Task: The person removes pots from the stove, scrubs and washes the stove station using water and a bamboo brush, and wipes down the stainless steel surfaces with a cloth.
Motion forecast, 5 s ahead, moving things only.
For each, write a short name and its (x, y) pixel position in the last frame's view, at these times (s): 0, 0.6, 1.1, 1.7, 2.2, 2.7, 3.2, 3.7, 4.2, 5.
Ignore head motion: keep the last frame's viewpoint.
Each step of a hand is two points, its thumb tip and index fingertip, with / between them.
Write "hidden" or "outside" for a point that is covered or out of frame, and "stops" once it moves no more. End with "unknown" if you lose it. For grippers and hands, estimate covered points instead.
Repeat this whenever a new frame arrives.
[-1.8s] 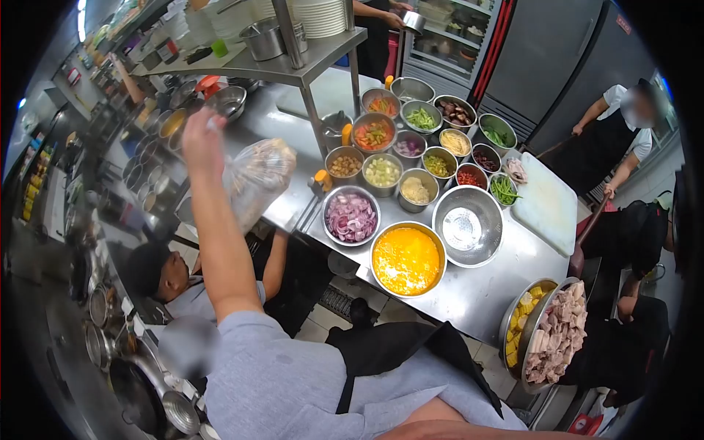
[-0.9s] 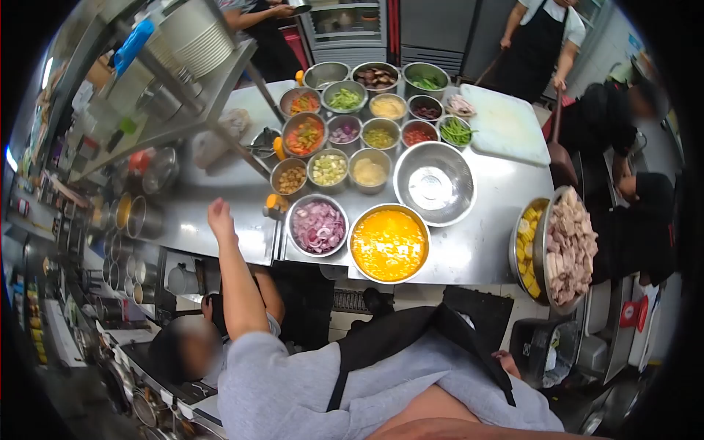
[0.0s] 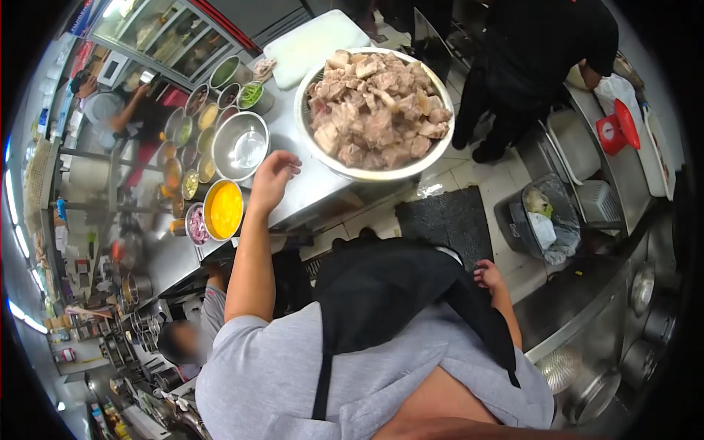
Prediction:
pale pink cloth: (263, 69) (263, 69) (264, 70) hidden hidden (570, 291) (645, 286) (585, 333) (570, 324) outside
beige cloth: hidden hidden hidden hidden hidden (582, 341) (569, 403) (540, 402) outside outside
left hand: (288, 170)/(294, 161) (264, 89)/(265, 80) (254, 58)/(252, 49) (301, 62)/(302, 50) (423, 63)/(426, 42) (578, 338)/(589, 328) (668, 291)/(662, 296) (612, 337)/(610, 338) (584, 347)/(579, 346) outside
right hand: (481, 271)/(478, 263) (509, 277)/(508, 265) (460, 280)/(461, 271) (422, 341)/(425, 335) (477, 334)/(484, 325) (581, 346)/(590, 329) (564, 423)/(568, 420) (535, 417)/(543, 410) outside outside

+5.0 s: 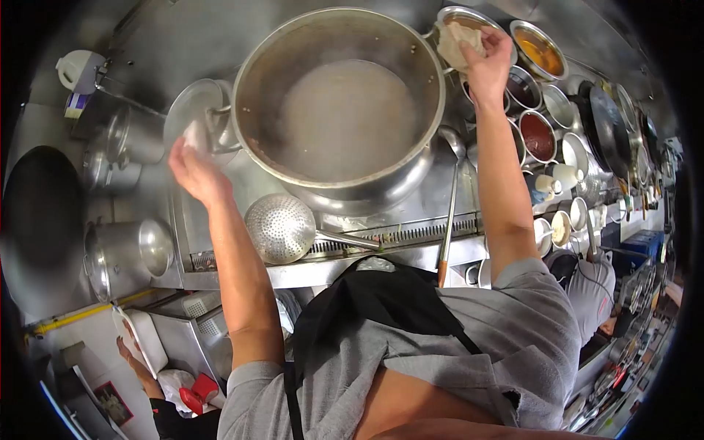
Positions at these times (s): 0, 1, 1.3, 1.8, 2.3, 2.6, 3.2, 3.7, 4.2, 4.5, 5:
pale pink cloth: (196, 137) (199, 158) (159, 230) (148, 336) (144, 344) (126, 321) (114, 266) (111, 234) hidden hidden hidden
beige cloth: (459, 45) (442, 55) (385, 86) (212, 214) (181, 212) (238, 240) (415, 309) (448, 325) (424, 370) (425, 379) (430, 379)
large two-handled aluminium stockpot: (339, 104) (328, 110) (281, 170) (202, 274) (184, 284) (180, 283) (180, 254) (185, 241) (187, 248) (193, 232) (188, 226)
left hand: (193, 143)/(190, 133) (199, 160)/(203, 148) (150, 234)/(156, 221) (141, 334)/(142, 326) (140, 343)/(140, 336) (124, 317)/(127, 313) (118, 259)/(119, 260) (117, 227)/(121, 229) (117, 216)/(121, 217) (125, 185)/(128, 186) (128, 180)/(128, 183)
right hand: (460, 42)/(475, 33) (452, 37)/(440, 27) (389, 62)/(379, 42) (204, 205)/(199, 191) (176, 198)/(182, 195) (232, 235)/(230, 231) (421, 295)/(413, 290) (450, 315)/(446, 314) (424, 358)/(424, 355) (427, 368)/(427, 365) (431, 368)/(431, 363)

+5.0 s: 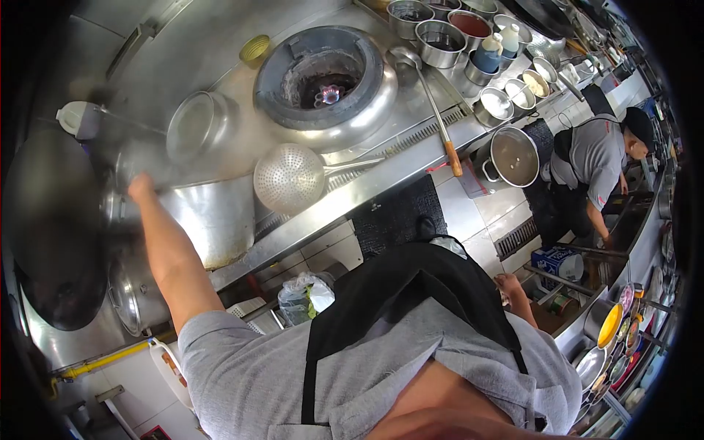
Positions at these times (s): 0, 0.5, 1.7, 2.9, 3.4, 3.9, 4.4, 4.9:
pale pink cloth: hidden hidden (140, 173) hidden hidden hidden hidden (172, 81)
beige cloth: (502, 295) (511, 268) (486, 197) (483, 189) (508, 215) (504, 196) (502, 192) hidden
large two-handled aluminium stockpot: (205, 216) (202, 213) (196, 207) (226, 172) (233, 175) (235, 166) (239, 144) (246, 127)
left hand: (142, 172)/(142, 180) (145, 184)/(142, 186) (153, 160)/(140, 176) (174, 128)/(166, 138) (169, 152)/(164, 153) (163, 145)/(160, 151) (177, 94)/(171, 102) (193, 72)/(185, 78)
right hand: (496, 281)/(494, 277) (511, 250)/(509, 259) (471, 182)/(473, 182) (476, 177)/(475, 177) (499, 209)/(498, 212) (500, 186)/(498, 191) (493, 180)/(492, 187) (504, 212)/(504, 212)

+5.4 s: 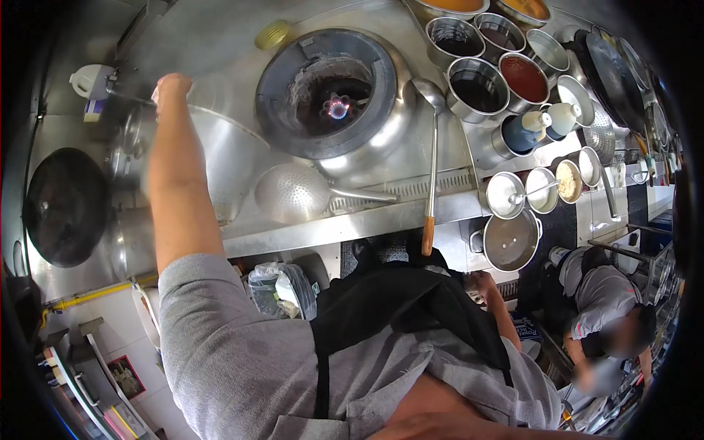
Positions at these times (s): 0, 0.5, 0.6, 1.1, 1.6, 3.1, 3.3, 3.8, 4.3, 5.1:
pale pink cloth: (156, 96) (139, 166) (130, 197) (154, 262) (159, 254) (275, 337) (262, 330) (260, 312) (275, 297) (339, 231)
beige cloth: hidden hidden (439, 304) (422, 325) hidden (289, 299) (256, 338) (268, 317) (281, 306) hidden
large two-handled aluminium stockpot: (218, 163) (218, 191) (213, 191) (194, 201) (196, 197) (199, 203) stops
left hand: (181, 85)/(175, 88) (147, 168)/(137, 173) (136, 201)/(131, 205) (151, 263)/(150, 263) (154, 257)/(154, 255) (260, 345)/(264, 335) (247, 337)/(251, 326) (260, 315)/(260, 305) (274, 307)/(272, 292) (332, 247)/(339, 235)
right hand: (472, 274)/(470, 278) (439, 293)/(441, 291) (431, 297)/(433, 296) (410, 313)/(415, 313) (412, 315)/(415, 315) (287, 300)/(280, 288) (265, 340)/(248, 326) (296, 316)/(291, 303) (311, 283)/(306, 261) (418, 242)/(425, 238)

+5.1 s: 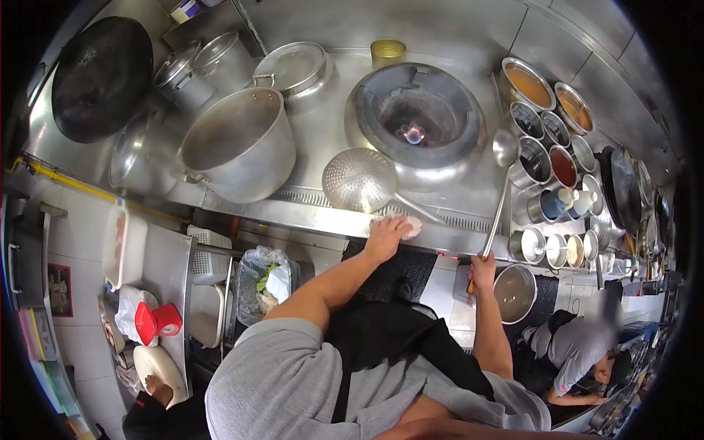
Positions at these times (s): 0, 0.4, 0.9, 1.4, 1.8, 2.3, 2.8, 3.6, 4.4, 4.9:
large two-handled aluminium stockpot: (240, 145) (240, 145) (239, 141) (236, 134) (236, 134) (241, 137) (244, 134) (245, 137) (251, 138) (220, 137)
long steel ladle with wooden handle: (498, 209) (368, 111) (278, 81) (261, 55) (235, 95) (306, 63) (270, 70) (175, 135) (190, 135) (263, 63)
left hand: (396, 237)/(410, 227) (345, 225)/(350, 214) (180, 167)/(177, 171) (180, 150)/(171, 149) (259, 131)/(256, 135) (188, 135)/(183, 131) (187, 151)/(196, 158) (185, 148)/(182, 149) (188, 151)/(189, 150) (205, 200)/(197, 191)
right hand: (472, 255)/(478, 253) (371, 172)/(376, 151) (288, 83)/(288, 84) (266, 61)/(270, 61) (242, 108)/(253, 97) (316, 85)/(314, 64) (268, 66)/(270, 70) (188, 136)/(188, 131) (203, 145)/(210, 132) (259, 83)/(273, 64)

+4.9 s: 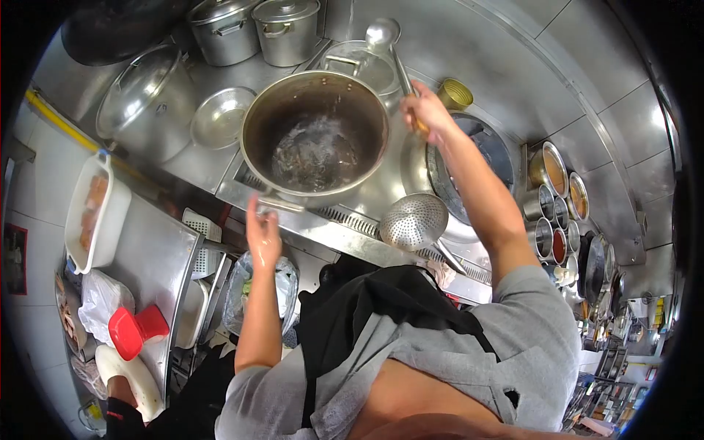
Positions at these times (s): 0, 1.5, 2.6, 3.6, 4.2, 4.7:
long steel ladle with wooden handle: (403, 75) (318, 138) (513, 193) (499, 310) (499, 310) hidden
left hand: (271, 213)/(256, 195) (241, 129)/(233, 114) (323, 132)/(320, 122) (402, 283)/(392, 280) (390, 287)/(386, 287) (362, 260)/(355, 253)
right hand: (403, 103)/(411, 83) (362, 169)/(336, 145) (491, 242)/(515, 213) (459, 351)/(464, 343) (450, 309)/(457, 302) (447, 302)/(453, 296)

